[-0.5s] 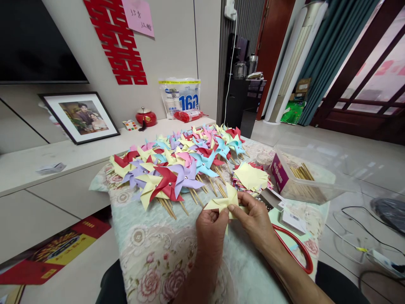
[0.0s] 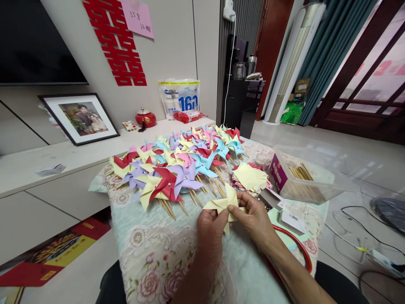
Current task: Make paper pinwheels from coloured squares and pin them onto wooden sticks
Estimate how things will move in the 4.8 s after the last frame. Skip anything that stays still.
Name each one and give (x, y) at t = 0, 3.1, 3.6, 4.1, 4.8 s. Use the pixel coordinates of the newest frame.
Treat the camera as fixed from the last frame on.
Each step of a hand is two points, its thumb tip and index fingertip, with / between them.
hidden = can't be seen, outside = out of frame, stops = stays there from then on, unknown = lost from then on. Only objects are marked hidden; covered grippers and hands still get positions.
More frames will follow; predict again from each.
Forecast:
yellow paper pinwheel: (224, 205) (230, 210) (222, 203) (224, 204) (243, 210)
left hand: (232, 207)/(229, 198) (233, 211)/(233, 204) (224, 202)/(222, 196) (226, 203)/(223, 197) (237, 217)/(236, 217)

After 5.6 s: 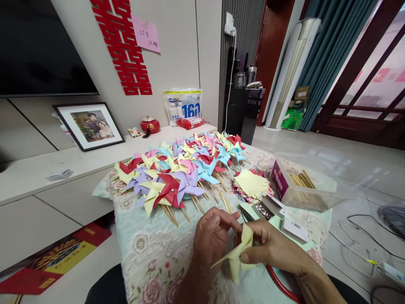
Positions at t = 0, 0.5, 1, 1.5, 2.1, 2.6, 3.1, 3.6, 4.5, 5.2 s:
yellow paper pinwheel: (237, 253) (234, 259) (245, 236) (246, 234) (246, 234) (246, 235) (246, 235) (244, 232) (244, 231) (241, 227)
wooden stick: (225, 225) (223, 224) (230, 212) (239, 219) (241, 220) (241, 220) (241, 220) (239, 220) (237, 220) hidden
left hand: (218, 212)/(229, 224) (222, 207)/(220, 206) (232, 214)/(230, 211) (241, 220)/(240, 221) (241, 222)/(240, 223) (241, 221)/(239, 223) (238, 222)/(239, 224) (235, 225)/(237, 224) stops
right hand: (241, 263)/(245, 261) (237, 269)/(243, 265) (248, 232)/(249, 238) (249, 221)/(244, 226) (249, 221)/(245, 226) (248, 222)/(245, 227) (248, 221)/(245, 225) (244, 220)/(244, 225) (244, 219)/(240, 218) (243, 215)/(241, 217)

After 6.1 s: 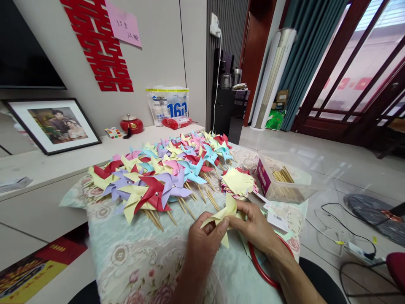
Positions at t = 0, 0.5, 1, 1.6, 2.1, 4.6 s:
yellow paper pinwheel: (225, 216) (215, 212) (205, 208) (206, 211) (210, 212) hidden
left hand: (230, 218)/(222, 226) (218, 213)/(216, 212) (207, 209)/(205, 203) (210, 212)/(206, 209) (219, 216)/(212, 215) unknown
right hand: (228, 218)/(223, 219) (230, 209)/(226, 200) (228, 217)/(222, 197) (219, 218)/(211, 205) (217, 227)/(208, 209) (218, 215)/(216, 214)

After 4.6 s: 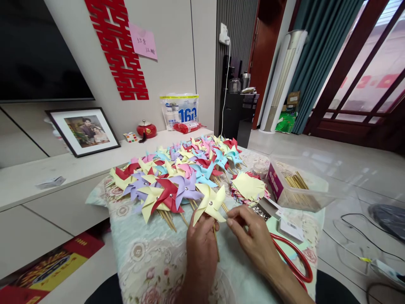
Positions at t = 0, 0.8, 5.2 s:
yellow paper pinwheel: hidden (212, 196) (163, 201)
wooden stick: hidden (221, 226) (177, 229)
right hand: (229, 219)/(227, 218) (221, 239)/(228, 244) (246, 192)/(241, 193)

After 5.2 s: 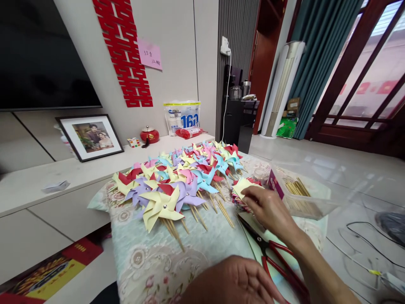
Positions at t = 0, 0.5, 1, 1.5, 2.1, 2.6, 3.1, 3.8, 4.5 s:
yellow paper square with slits: (244, 187) (246, 191) (246, 189) (246, 190) (248, 191) (224, 216) (227, 226) (236, 233) (242, 229)
right hand: (247, 199)/(241, 200) (261, 203)/(251, 197) (257, 200)/(253, 201) (257, 196)/(253, 200) (261, 190)/(256, 190) (246, 224)/(237, 229) (246, 217)/(242, 206) (241, 223)/(237, 209) (245, 217)/(243, 202)

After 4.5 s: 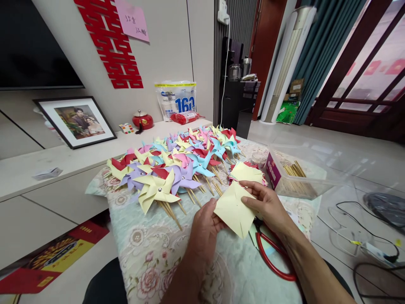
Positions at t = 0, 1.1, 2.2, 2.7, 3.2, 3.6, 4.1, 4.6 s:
yellow paper square with slits: (237, 209) (227, 210) (222, 211) (230, 214) (228, 213) (222, 208) (222, 207) (226, 201)
left hand: (219, 198)/(226, 201) (230, 210)/(227, 200) (223, 211)/(217, 196) (231, 214)/(223, 195) (230, 213)/(226, 216) (224, 206)/(221, 206) (223, 206)/(221, 204) (221, 200)/(227, 204)
right hand: (241, 198)/(239, 184) (232, 207)/(229, 193) (235, 209)/(226, 194) (232, 209)/(237, 213) (232, 202)/(236, 208) (236, 199)/(233, 199) (233, 207)/(227, 209) (233, 204)/(234, 209)

